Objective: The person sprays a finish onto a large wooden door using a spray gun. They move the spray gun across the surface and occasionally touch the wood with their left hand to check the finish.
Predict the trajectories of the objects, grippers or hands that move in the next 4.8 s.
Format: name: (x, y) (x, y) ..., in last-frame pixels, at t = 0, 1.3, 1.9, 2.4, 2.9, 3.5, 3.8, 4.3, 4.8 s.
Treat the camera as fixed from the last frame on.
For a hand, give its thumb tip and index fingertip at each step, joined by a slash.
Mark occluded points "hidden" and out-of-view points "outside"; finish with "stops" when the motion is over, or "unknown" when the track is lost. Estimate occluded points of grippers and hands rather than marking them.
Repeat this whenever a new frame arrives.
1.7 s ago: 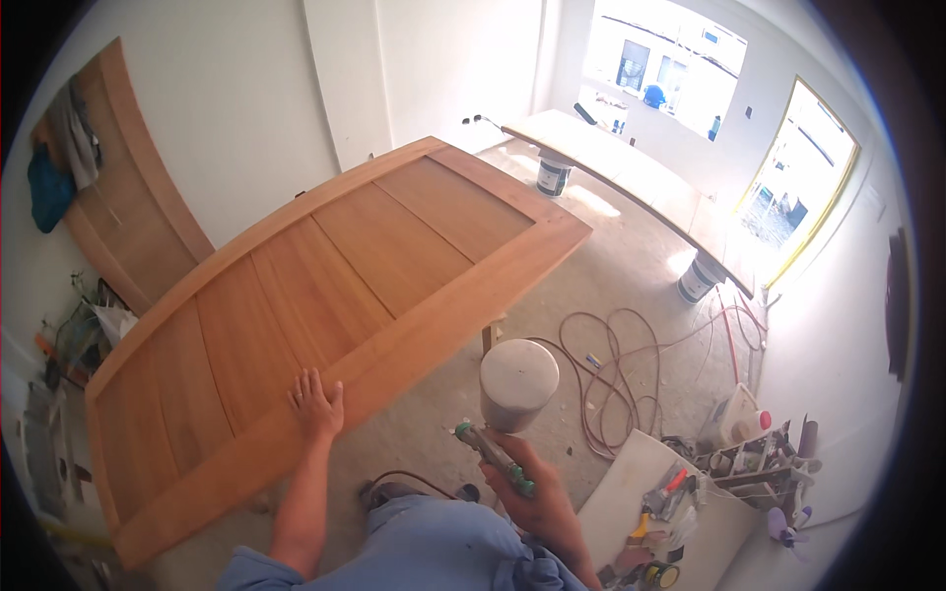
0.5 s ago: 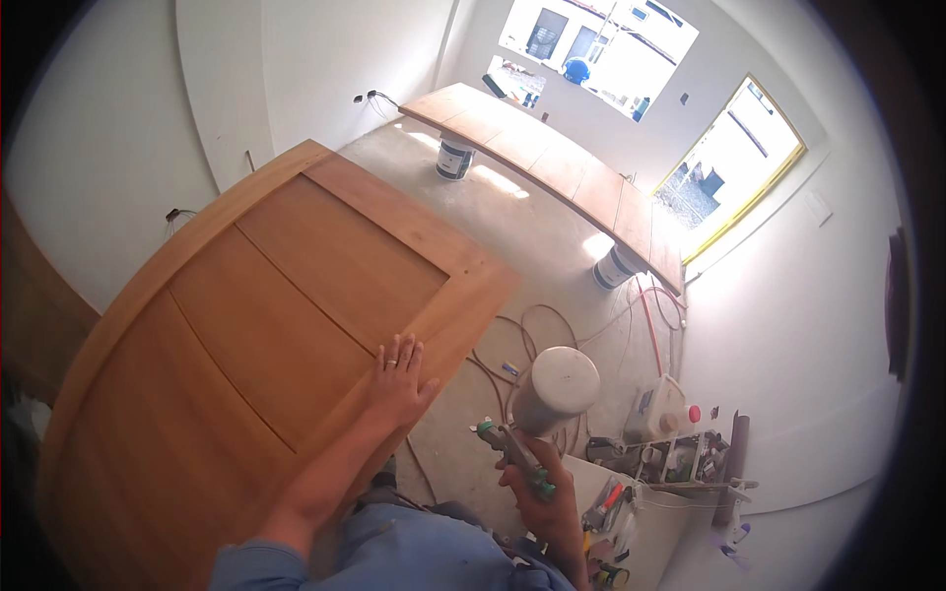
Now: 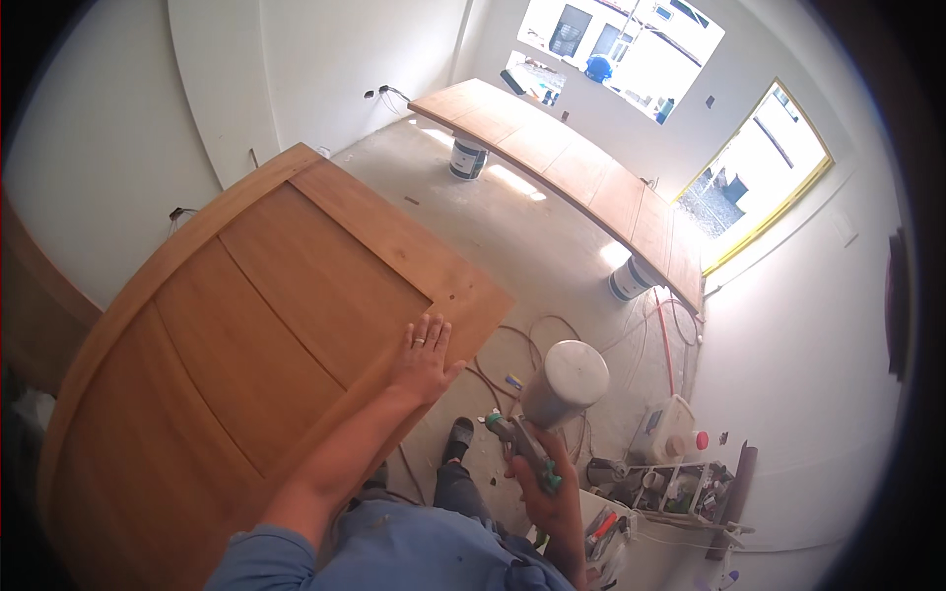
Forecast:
spray gun with metal cup: (541, 418) (580, 323) (555, 346) (558, 339) (557, 335) (559, 326) (558, 320) (564, 322) (565, 329)
left hand: (461, 362)/(444, 321) (440, 359)/(410, 328) (454, 394)/(419, 361) (453, 383)/(415, 352) (458, 357)/(423, 322) (458, 355)/(425, 324) (466, 353)/(435, 322) (465, 353)/(434, 323) unknown
right hand: (515, 462)/(525, 429) (571, 362)/(571, 330) (557, 387)/(550, 356) (556, 378)/(550, 350) (554, 375)/(549, 349) (555, 366)/(549, 339) (554, 359)/(548, 330) (558, 360)/(550, 332) (561, 370)/(555, 341)

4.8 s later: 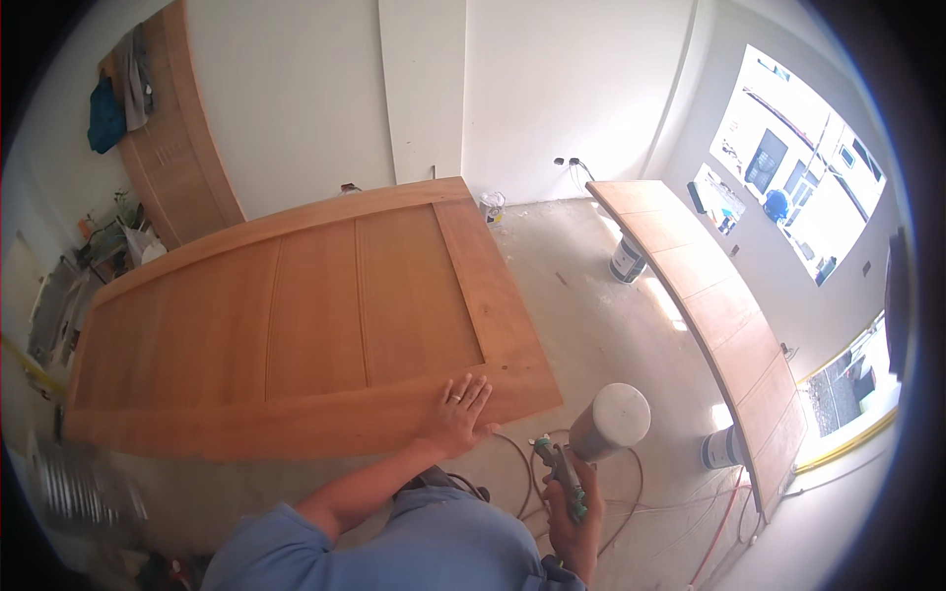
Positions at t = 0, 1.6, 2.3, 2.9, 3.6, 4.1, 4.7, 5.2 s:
spray gun with metal cup: (584, 449) (575, 459) stops
right hand: (554, 486)/(568, 455) (542, 493)/(558, 467) (539, 494)/(552, 468) stops

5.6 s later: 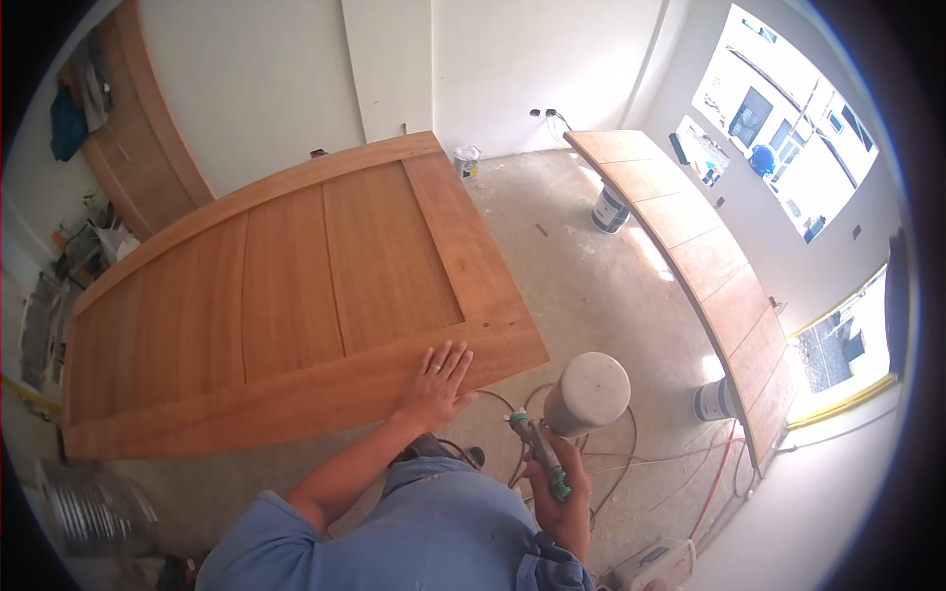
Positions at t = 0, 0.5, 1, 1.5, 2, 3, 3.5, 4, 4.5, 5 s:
spray gun with metal cup: (563, 427) (558, 428) (558, 425) (551, 421) (549, 425) (398, 415) (320, 424) (311, 412) (301, 420) (283, 435)
right hand: (530, 467)/(544, 437) (527, 469)/(542, 439) (527, 466)/(541, 436) (522, 462)/(535, 432) (521, 466)/(534, 435) (384, 465)/(390, 428) (315, 470)/(316, 435) (305, 459)/(308, 425) (295, 465)/(298, 430) (276, 484)/(276, 447)

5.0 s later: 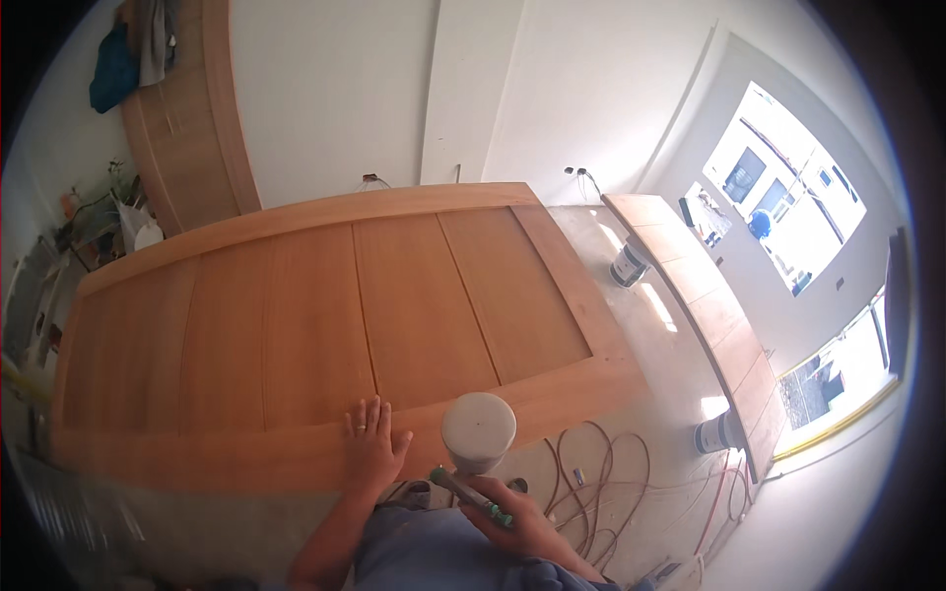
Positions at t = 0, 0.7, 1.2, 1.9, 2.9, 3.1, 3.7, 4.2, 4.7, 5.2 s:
spray gun with metal cup: (476, 462) (467, 464) (468, 464) (472, 470) (483, 466) (485, 466) (521, 438) (487, 460) (524, 440) (591, 437)
left hand: (409, 435)/(384, 404) (409, 433)/(386, 402) (410, 434)/(387, 403) (412, 434)/(389, 404) (418, 433)/(394, 403) (419, 433)/(395, 403) (389, 441)/(353, 411) (377, 546)/(347, 512) outside outside
right hand: (466, 514)/(466, 476) (463, 516)/(457, 472) (462, 515)/(459, 473) (464, 519)/(461, 480) (471, 515)/(470, 477) (472, 514)/(473, 478) (504, 488)/(510, 456) (483, 513)/(481, 476) (500, 491)/(511, 457) (556, 469)/(577, 440)

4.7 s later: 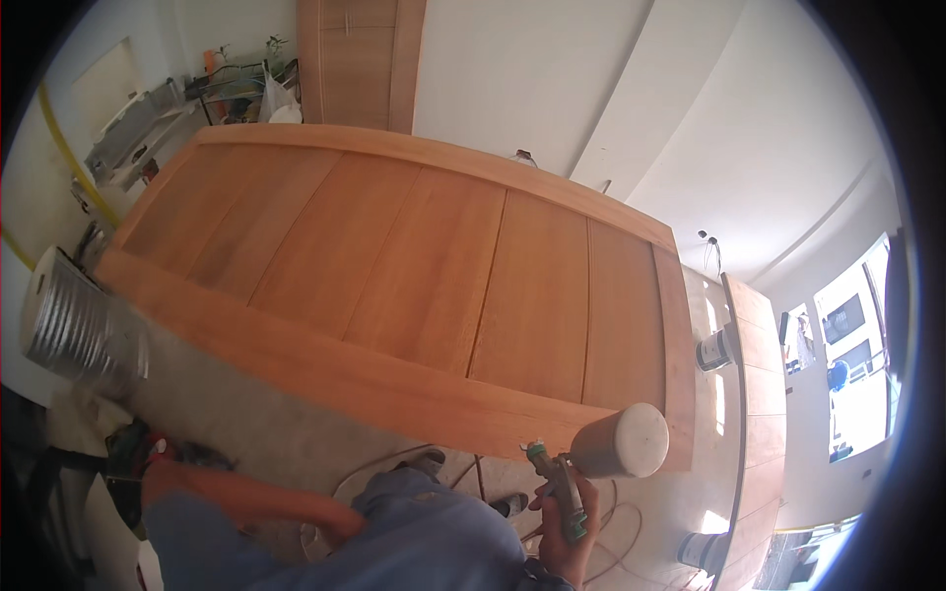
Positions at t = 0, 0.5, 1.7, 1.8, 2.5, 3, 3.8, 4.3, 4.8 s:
spray gun with metal cup: (587, 462) (640, 488) (608, 462) (606, 459) (588, 468) (595, 467) (551, 460) (541, 462) (569, 430)
left hand: (344, 568)/(375, 553) (344, 551)/(368, 549) (353, 553)/(379, 546) (353, 552)/(379, 545) (361, 556)/(388, 547) (361, 553)/(386, 544) (370, 555)/(397, 546) (370, 554)/(398, 545) (338, 549)/(358, 538)
right hand: (542, 499)/(567, 472) (597, 503)/(625, 485) (562, 491)/(585, 463) (564, 490)/(585, 463) (552, 513)/(556, 491) (567, 506)/(561, 493) (519, 510)/(524, 483) (516, 516)/(522, 483) (542, 492)/(554, 445)

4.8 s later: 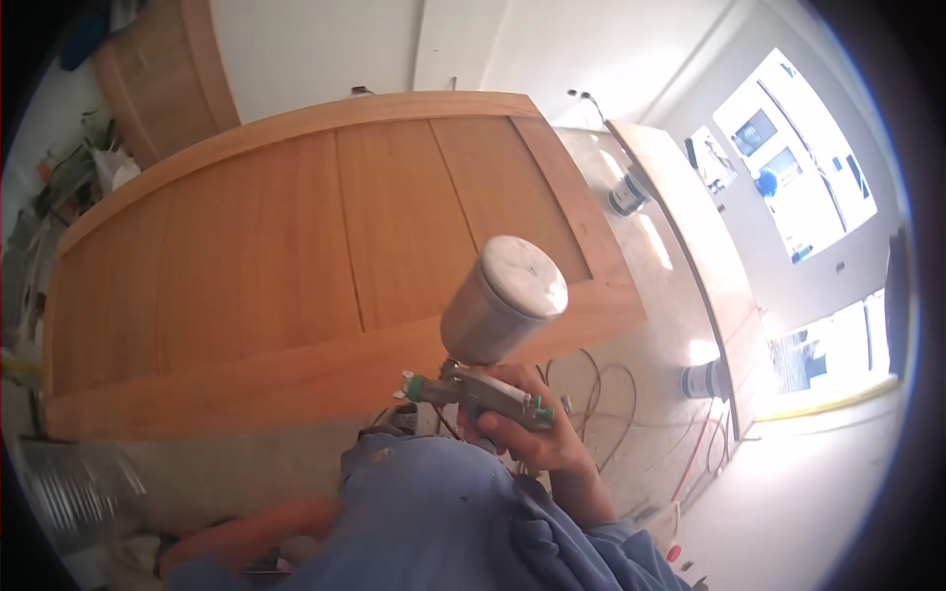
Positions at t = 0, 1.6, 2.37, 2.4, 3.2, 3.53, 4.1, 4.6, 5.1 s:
spray gun with metal cup: (480, 347) (489, 335) (509, 340) (516, 339) (551, 331) (535, 342) (493, 383) (498, 386) (511, 373)
red air hose: (594, 402) (594, 402) (594, 402) (594, 402) (614, 429) (535, 481) (415, 416) (414, 412) (409, 408)
left hand: (357, 548)/(369, 527) (346, 548)/(359, 527) (350, 513)/(346, 498) (370, 497)/(364, 478) (552, 479)/(540, 472) (536, 488)/(517, 470) (370, 563)/(385, 546) (377, 549)/(393, 528) (372, 542)/(397, 522)
right hand: (483, 424)/(473, 370) (489, 394)/(478, 345) (504, 408)/(500, 360) (505, 404)/(500, 355) (523, 391)/(534, 340) (517, 409)/(523, 362) (490, 446)/(491, 407) (490, 444)/(492, 406) (502, 430)/(502, 388)

